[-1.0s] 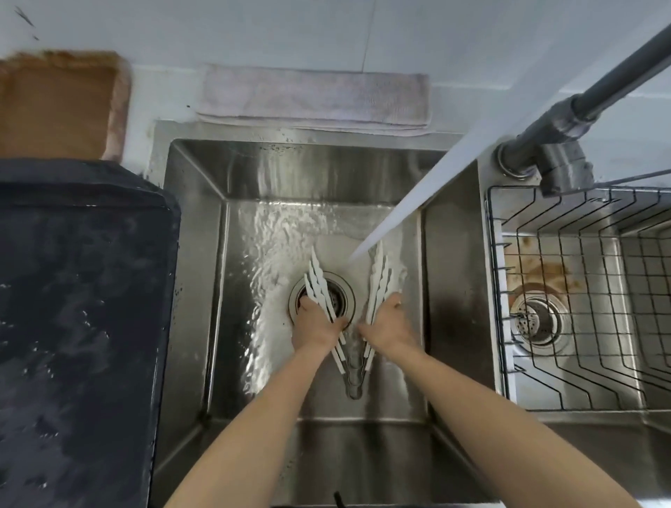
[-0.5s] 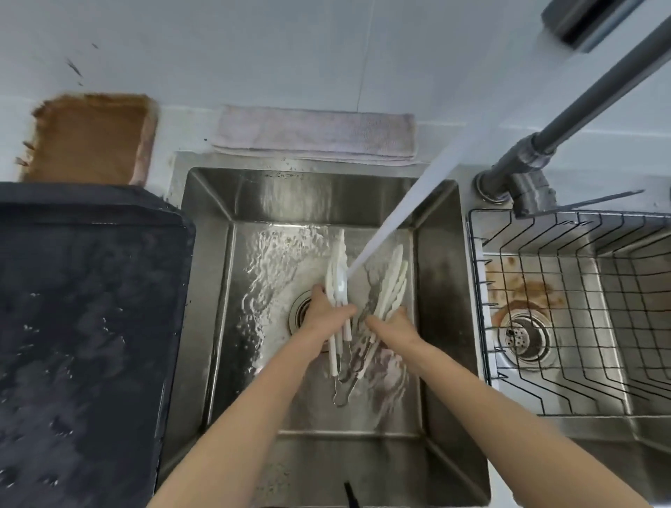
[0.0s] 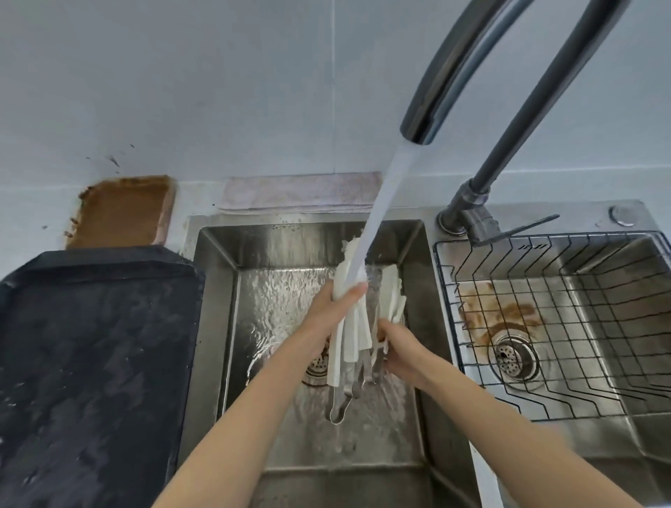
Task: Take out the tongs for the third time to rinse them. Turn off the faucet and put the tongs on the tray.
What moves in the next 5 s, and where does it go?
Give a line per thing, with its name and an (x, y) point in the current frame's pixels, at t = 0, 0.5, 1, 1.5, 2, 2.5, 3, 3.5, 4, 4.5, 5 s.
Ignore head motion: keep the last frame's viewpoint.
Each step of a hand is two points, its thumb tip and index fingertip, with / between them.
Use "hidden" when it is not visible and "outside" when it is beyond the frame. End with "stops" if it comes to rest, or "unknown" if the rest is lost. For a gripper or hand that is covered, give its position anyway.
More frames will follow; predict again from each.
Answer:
bunch of white tongs: (362, 325) (357, 323) (328, 315) (349, 320) (370, 307) (353, 318) (337, 315) (346, 314) (349, 314) (349, 324) (356, 344)
left hand: (365, 280)/(359, 279) (328, 285)/(344, 293) (306, 297)/(309, 283) (332, 298)/(336, 295) (367, 294)/(362, 273) (347, 293)/(344, 286) (318, 282)/(314, 283) (320, 280)/(319, 287) (323, 278)/(322, 290) (324, 282)/(321, 289) (343, 340)/(344, 335)
right hand: (375, 331)/(361, 335) (367, 320)/(377, 306) (332, 271)/(335, 272) (359, 297)/(367, 296) (378, 299)/(383, 294) (372, 297)/(380, 294) (490, 246)/(494, 243) (533, 213)/(525, 210) (531, 199)/(524, 198) (359, 321)/(365, 299) (364, 356)/(370, 365)

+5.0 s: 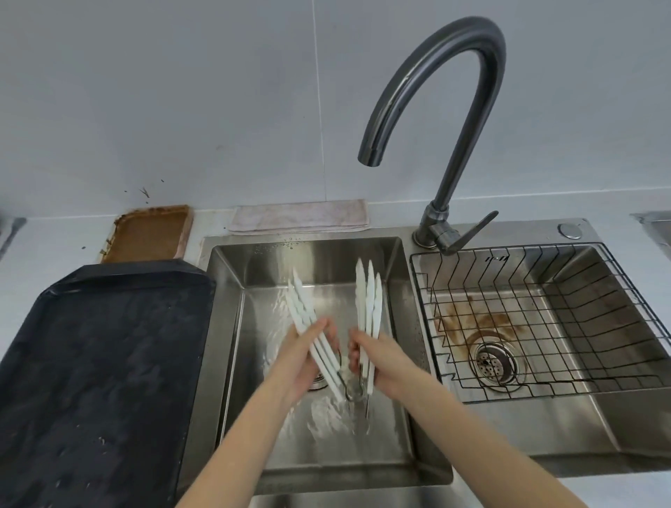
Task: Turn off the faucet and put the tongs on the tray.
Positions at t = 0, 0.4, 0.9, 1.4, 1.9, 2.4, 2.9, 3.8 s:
bunch of white tongs: (341, 333) (346, 325) (349, 333) (300, 328) (166, 335) (130, 351) (140, 353) (144, 354)
left hand: (330, 329)/(331, 325) (331, 312)/(330, 305) (338, 329)/(338, 322) (284, 324)/(286, 314) (149, 331)/(158, 318) (118, 349)/(120, 346) (128, 350)/(132, 350) (128, 352)/(120, 334)
right hand: (348, 344)/(352, 349) (352, 323)/(351, 330) (353, 326)/(354, 333) (307, 328)/(302, 329) (177, 335)/(179, 331) (138, 359)/(149, 349) (159, 349)/(163, 355) (150, 345)/(187, 320)

